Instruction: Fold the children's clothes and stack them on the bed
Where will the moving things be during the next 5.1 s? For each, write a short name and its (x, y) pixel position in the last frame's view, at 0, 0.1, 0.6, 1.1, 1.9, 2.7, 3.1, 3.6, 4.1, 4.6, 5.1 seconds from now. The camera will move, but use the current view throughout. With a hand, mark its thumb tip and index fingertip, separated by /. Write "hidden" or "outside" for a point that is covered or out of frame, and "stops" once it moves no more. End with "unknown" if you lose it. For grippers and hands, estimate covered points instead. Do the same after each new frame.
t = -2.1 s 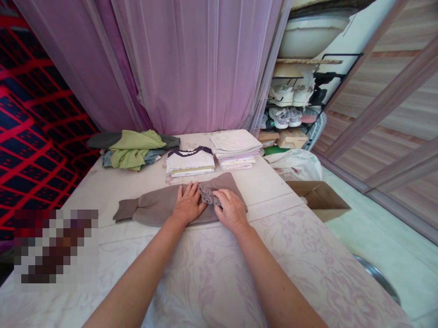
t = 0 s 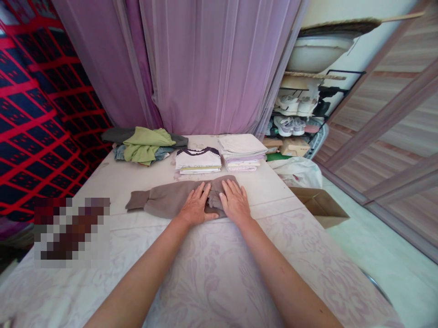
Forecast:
brown children's pants: (183, 198) (185, 198) (189, 199) (191, 199) (214, 200) (222, 194) (222, 196) (220, 195) stops
left hand: (217, 216)/(210, 185) (214, 215)/(209, 185) (148, 194)/(138, 194) (151, 189)/(145, 188) (221, 178)/(220, 162) (223, 202)/(219, 180) (200, 213)/(217, 191) (193, 218)/(203, 199) (196, 177)/(198, 170) (203, 181)/(195, 185) (196, 183)/(190, 182)

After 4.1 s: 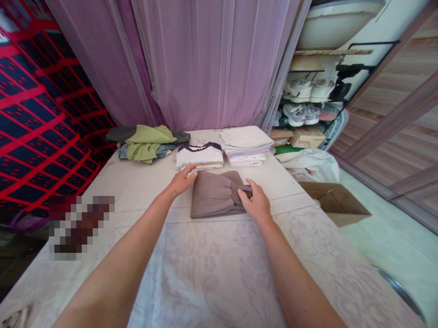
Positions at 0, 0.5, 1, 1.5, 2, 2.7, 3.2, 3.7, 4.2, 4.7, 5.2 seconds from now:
brown children's pants: (218, 194) (219, 196) (218, 195) (218, 195) (219, 191) (220, 193) (216, 194) (214, 196) (210, 195) (194, 139) (194, 144)
left hand: (196, 175)/(198, 167) (204, 178)/(195, 183) (196, 181)/(191, 180) (200, 193)/(191, 179) (224, 197)/(219, 180) (215, 198)/(210, 182) (198, 195)/(196, 198) (195, 198)/(193, 197) (191, 197)/(181, 185) (174, 144)/(175, 137) (181, 149)/(177, 141)
right hand: (241, 191)/(245, 180) (240, 189)/(246, 180) (241, 189)/(247, 185) (239, 192)/(244, 192) (227, 194)/(224, 182) (241, 192)/(243, 181) (239, 196)/(244, 201) (236, 196)/(241, 198) (234, 198)/(238, 186) (212, 145)/(218, 136) (212, 147)/(216, 137)

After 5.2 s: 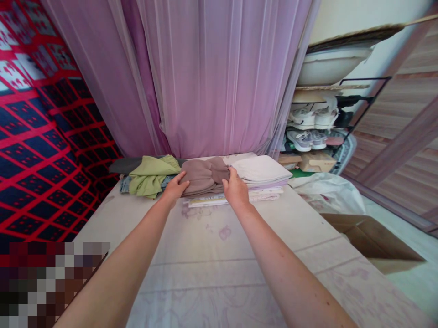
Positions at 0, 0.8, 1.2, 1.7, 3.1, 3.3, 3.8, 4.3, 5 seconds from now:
brown children's pants: (204, 176) (208, 182) (204, 184) (209, 184) stops
left hand: (190, 182)/(185, 172) (196, 187)/(191, 178) (192, 192)/(190, 181) (170, 225)/(174, 218) (184, 214)/(189, 201) (187, 213)/(188, 198) (185, 218)/(183, 204) (186, 214)/(188, 211) (210, 209)/(214, 190)
right hand: (224, 180)/(229, 169) (228, 178)/(227, 176) (207, 185)/(206, 176) (230, 215)/(225, 208) (232, 210)/(230, 196) (232, 210)/(230, 196) (232, 211)/(231, 197) (234, 210)/(231, 198) (236, 209)/(234, 197)

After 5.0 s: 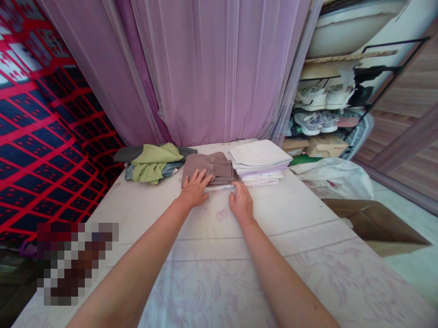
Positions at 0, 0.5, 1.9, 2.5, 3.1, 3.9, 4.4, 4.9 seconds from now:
light green garment: (153, 161) (153, 161) (153, 161) (153, 161) (153, 161) (153, 161) (164, 160) (163, 164)
left hand: (207, 194)/(211, 176) (192, 243)/(191, 226) (166, 296)/(170, 271) (158, 263)/(162, 266) (154, 240)/(150, 260) (152, 222)/(151, 229) (156, 165)/(159, 151) (158, 182)/(161, 180)
right hand: (233, 194)/(231, 183) (238, 207)/(233, 200) (264, 258)/(259, 245) (258, 245)/(254, 235) (205, 204)/(202, 199) (222, 193)/(220, 189) stops

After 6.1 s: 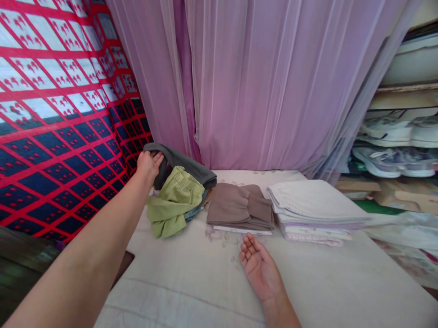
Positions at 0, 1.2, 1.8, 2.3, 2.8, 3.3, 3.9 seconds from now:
light green garment: (174, 200) (174, 200) (167, 213) (161, 184) stops
dark gray leggings with lace cuffs: (179, 163) (242, 269) (273, 293) (273, 301) (267, 300) (264, 295) (261, 297)
left hand: (152, 151)/(157, 145) (165, 243)/(173, 236) (161, 206)/(167, 201) (198, 219)/(200, 204) (174, 233)/(175, 231) (119, 215)/(121, 205) (185, 278)/(193, 265)
right hand: (252, 240)/(249, 235) (311, 267)/(302, 250) (362, 289)/(355, 278) (363, 284)/(354, 268) (363, 281)/(346, 255) outside (347, 280)/(351, 269)

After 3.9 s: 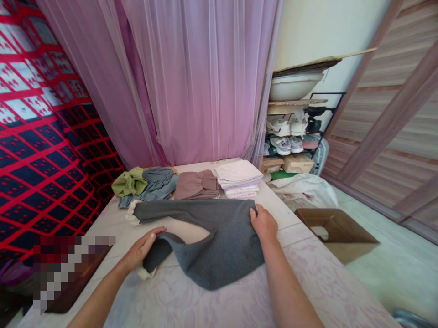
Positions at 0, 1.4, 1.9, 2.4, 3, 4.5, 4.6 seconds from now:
dark gray leggings with lace cuffs: (216, 239) (211, 239) (213, 239) (214, 237) (210, 221) (208, 231) (207, 230)
left hand: (160, 233)/(166, 231) (139, 216)/(139, 216) (148, 251)/(150, 246) (137, 272)/(154, 261) (149, 213)/(148, 214) (146, 230)/(137, 234) (148, 231)/(143, 233)
right hand: (253, 209)/(257, 205) (263, 219)/(273, 211) (269, 222)/(274, 218) (271, 236)/(264, 214) (263, 206)/(265, 212) (260, 205)/(263, 204) (260, 205)/(265, 203)

